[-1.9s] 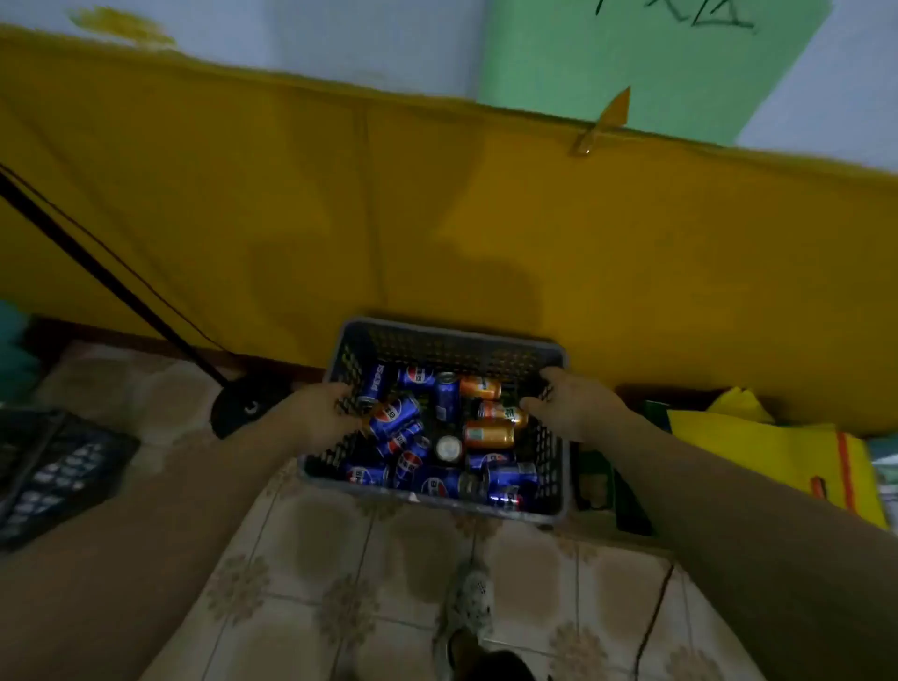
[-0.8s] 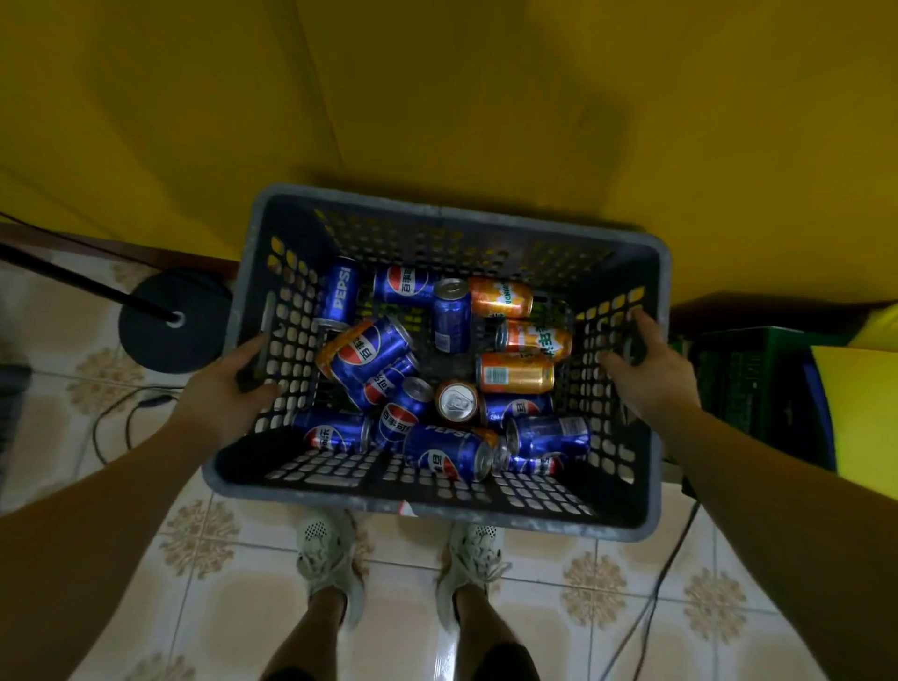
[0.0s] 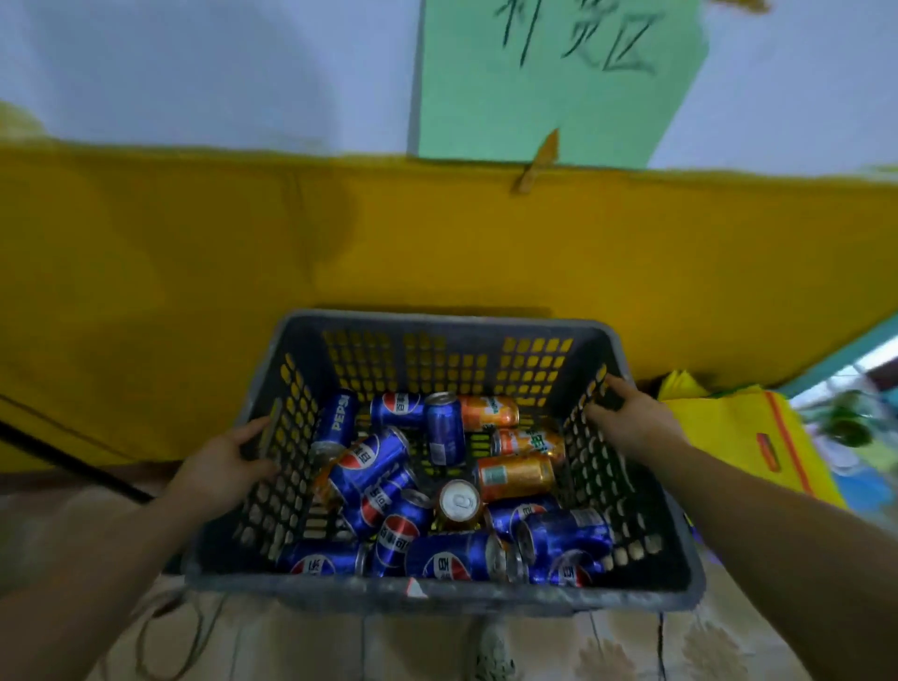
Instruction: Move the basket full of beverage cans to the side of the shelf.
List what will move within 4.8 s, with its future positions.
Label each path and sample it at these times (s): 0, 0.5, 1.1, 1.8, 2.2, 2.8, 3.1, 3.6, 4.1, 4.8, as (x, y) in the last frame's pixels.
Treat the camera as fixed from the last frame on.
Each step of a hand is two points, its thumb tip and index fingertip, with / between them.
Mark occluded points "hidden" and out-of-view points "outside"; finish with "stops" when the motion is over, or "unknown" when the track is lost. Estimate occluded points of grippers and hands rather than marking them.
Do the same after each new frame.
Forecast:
gray plastic basket: (446, 466) (670, 592) outside outside hidden hidden hidden hidden hidden hidden
left hand: (279, 463)/(270, 415) (443, 426)/(441, 339) outside outside outside unknown
right hand: (587, 400)/(612, 370) outside unknown

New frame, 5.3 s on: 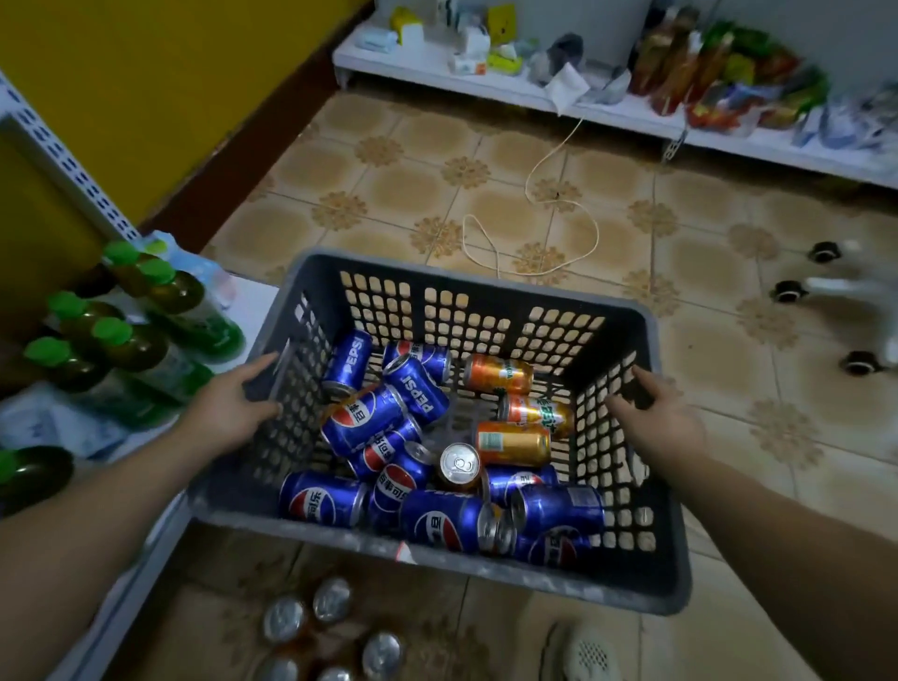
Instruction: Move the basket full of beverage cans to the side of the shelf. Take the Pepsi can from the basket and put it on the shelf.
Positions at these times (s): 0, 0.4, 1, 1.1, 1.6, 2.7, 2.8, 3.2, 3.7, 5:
gray plastic basket: (452, 433) (443, 459) (441, 452) stops
blue Pepsi can: (398, 484) (398, 484) (398, 484) (398, 484) (412, 482) outside hidden hidden hidden hidden
left hand: (281, 403)/(274, 351) (297, 440)/(290, 393) (356, 480)/(359, 438) (368, 497)/(372, 464) (368, 513)/(369, 477) unknown
right hand: (605, 391)/(635, 364) (571, 423)/(597, 399) (445, 456)/(464, 430) (403, 477)/(421, 453) (368, 479)/(391, 437) unknown

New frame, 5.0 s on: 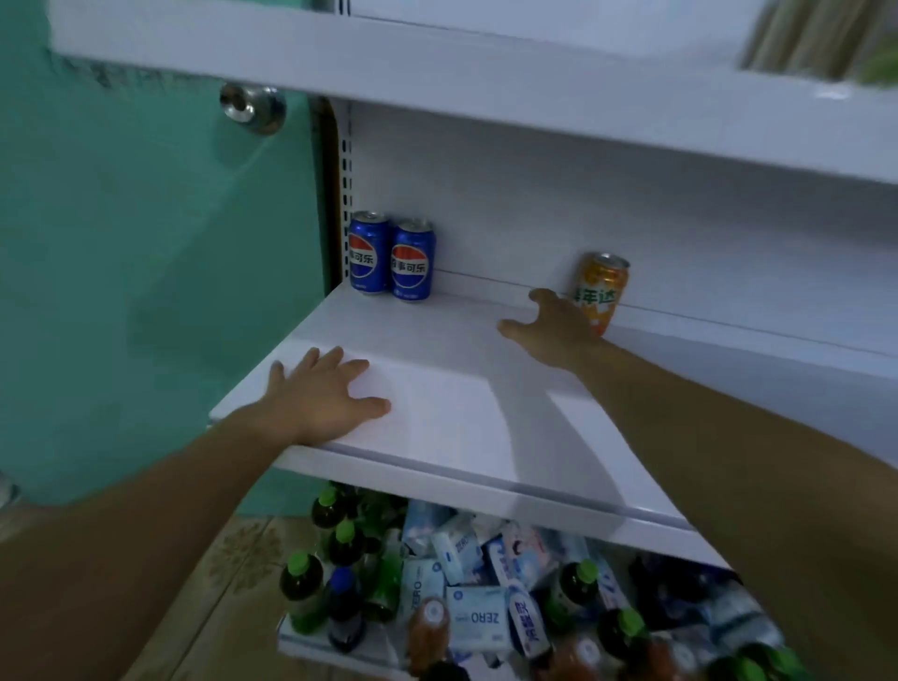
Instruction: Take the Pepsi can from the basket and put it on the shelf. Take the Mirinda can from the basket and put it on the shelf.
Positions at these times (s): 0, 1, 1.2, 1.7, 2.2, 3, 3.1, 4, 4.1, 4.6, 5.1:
orange Mirinda can: outside outside outside outside outside outside outside (718, 393) (712, 390) (697, 370) (673, 327)
left hand: (393, 399)/(368, 355) outside outside outside outside outside outside (603, 449)/(574, 391) stops

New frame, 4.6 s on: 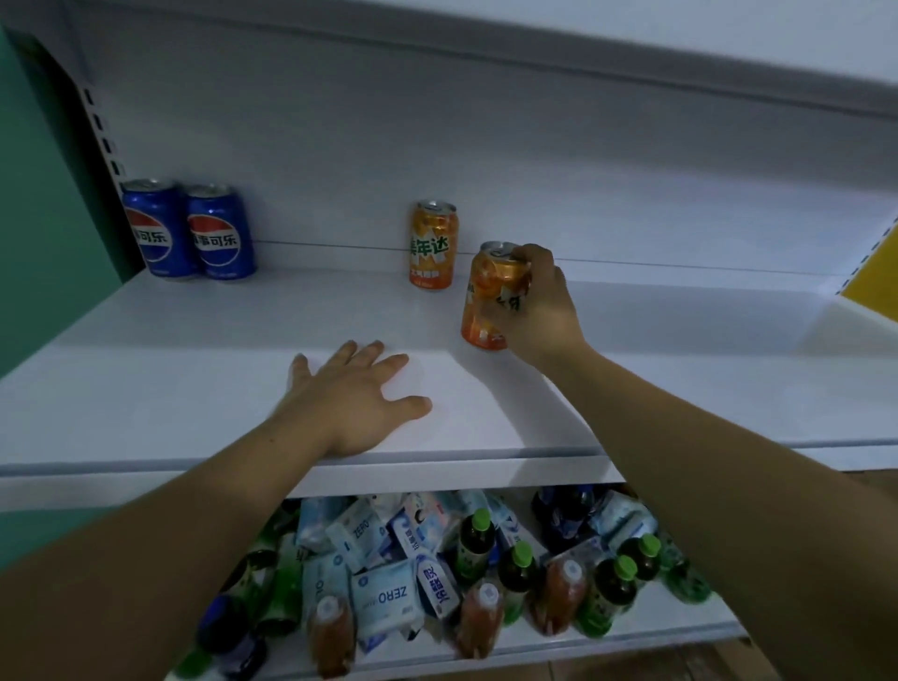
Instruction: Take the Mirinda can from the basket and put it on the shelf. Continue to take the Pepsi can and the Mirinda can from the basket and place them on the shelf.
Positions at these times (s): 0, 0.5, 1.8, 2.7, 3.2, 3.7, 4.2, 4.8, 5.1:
orange Mirinda can: (494, 296) (485, 262) (474, 248) stops
blue Pepsi can: outside outside outside outside outside outside outside (423, 386) (301, 320)
left hand: (429, 394)/(406, 345) (427, 395)/(405, 345) (710, 537)/(681, 446) outside outside outside outside (284, 427)/(272, 377) (198, 389)/(186, 344)
right hand: (481, 296)/(513, 249) (470, 277)/(512, 220) (792, 416)/(830, 369) outside outside outside outside (395, 375)/(446, 297) (278, 317)/(330, 251)

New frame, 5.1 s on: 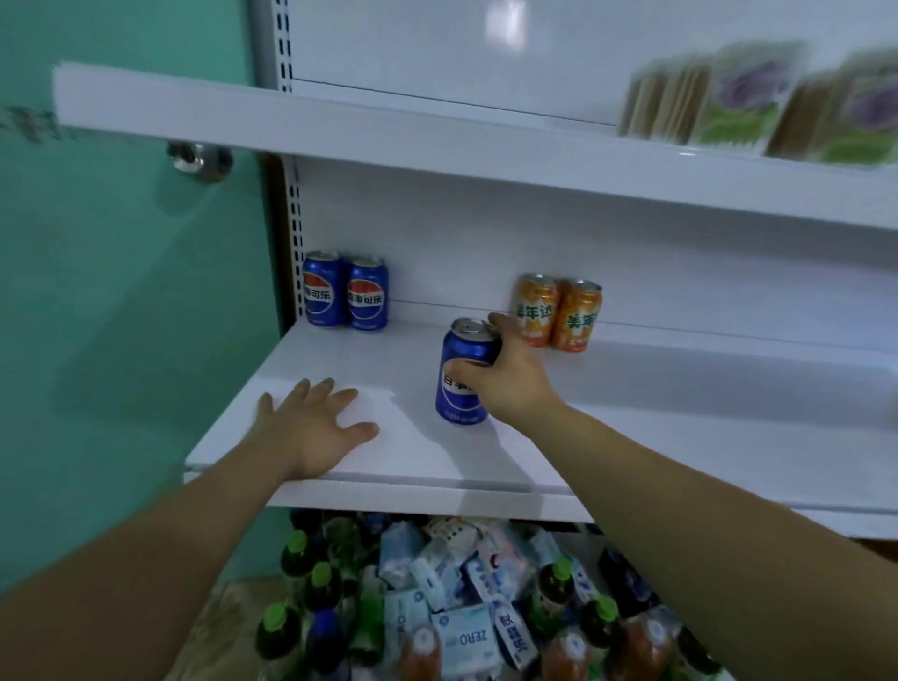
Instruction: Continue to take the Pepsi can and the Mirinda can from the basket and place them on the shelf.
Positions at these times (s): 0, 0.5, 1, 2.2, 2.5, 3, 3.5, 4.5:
blue Pepsi can: (467, 371) (413, 316) (407, 298) hidden hidden hidden hidden hidden
left hand: (375, 420)/(354, 383) (373, 420)/(353, 379) (372, 420)/(352, 380) outside outside outside outside outside
right hand: (449, 367)/(483, 317) (398, 325)/(429, 287) (391, 306)/(426, 279) outside outside outside outside outside

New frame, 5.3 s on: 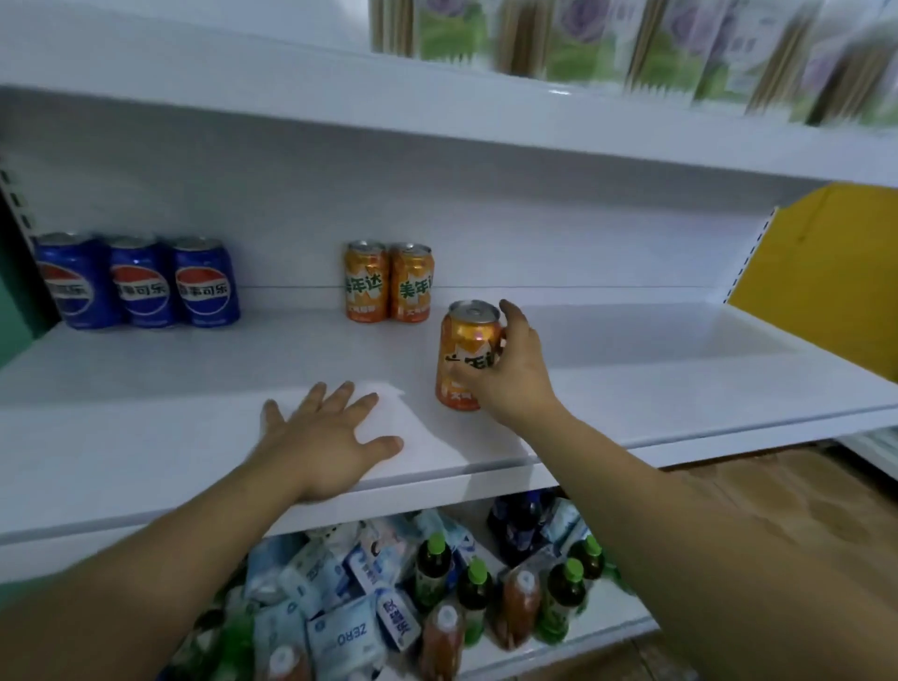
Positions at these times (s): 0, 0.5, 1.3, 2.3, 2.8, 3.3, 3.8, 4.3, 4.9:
orange Mirinda can: (467, 355) (458, 302) (449, 286) stops
blue Pepsi can: outside outside outside outside outside outside outside outside (341, 413)
left hand: (400, 433)/(375, 385) (401, 436)/(376, 387) (400, 431)/(376, 385) outside outside outside outside outside (225, 481)/(211, 424)
right hand: (446, 359)/(494, 302) (445, 305)/(477, 270) (452, 303)/(488, 284) outside outside outside outside outside (313, 406)/(354, 343)

